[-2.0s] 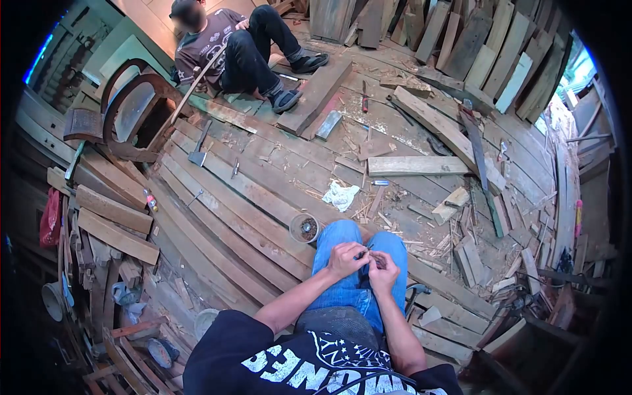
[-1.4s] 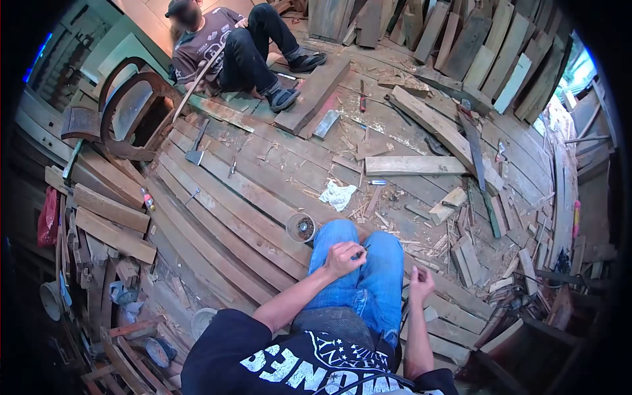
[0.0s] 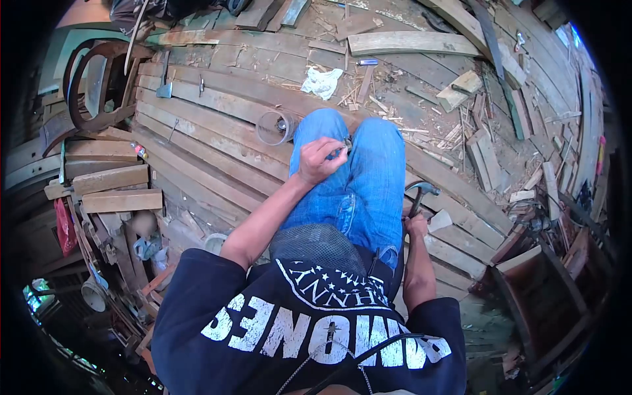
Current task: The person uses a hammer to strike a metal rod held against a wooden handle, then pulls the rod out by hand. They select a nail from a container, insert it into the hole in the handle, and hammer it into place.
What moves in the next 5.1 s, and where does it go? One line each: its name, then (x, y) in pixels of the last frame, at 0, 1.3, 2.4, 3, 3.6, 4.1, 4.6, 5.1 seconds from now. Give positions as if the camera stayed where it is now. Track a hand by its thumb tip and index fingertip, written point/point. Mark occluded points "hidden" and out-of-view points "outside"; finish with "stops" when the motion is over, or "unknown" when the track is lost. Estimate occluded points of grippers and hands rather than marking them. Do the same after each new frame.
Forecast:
claw hammer: (416, 202) (381, 206) (356, 184) (355, 181) (353, 181) (363, 181) (365, 186) (362, 182)
right hand: (405, 217)/(414, 220) (389, 232)/(397, 231) (364, 210)/(373, 210) (365, 208)/(374, 211) (363, 209)/(370, 211) (370, 209)/(377, 214) (372, 213)/(380, 218) (369, 209)/(378, 213)

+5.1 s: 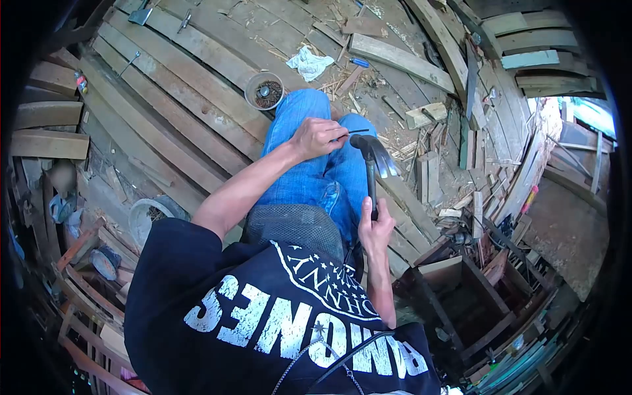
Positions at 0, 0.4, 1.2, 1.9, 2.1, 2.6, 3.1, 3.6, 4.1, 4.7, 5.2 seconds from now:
right hand: (367, 199)/(369, 204) (362, 196)/(365, 200) (363, 197)/(365, 202) (365, 201)/(366, 207) (365, 198)/(366, 204) (362, 194)/(364, 199) (369, 201)/(368, 208) (374, 200)/(373, 206) (371, 189)/(371, 197) (368, 187)/(369, 193) (373, 189)/(371, 197)

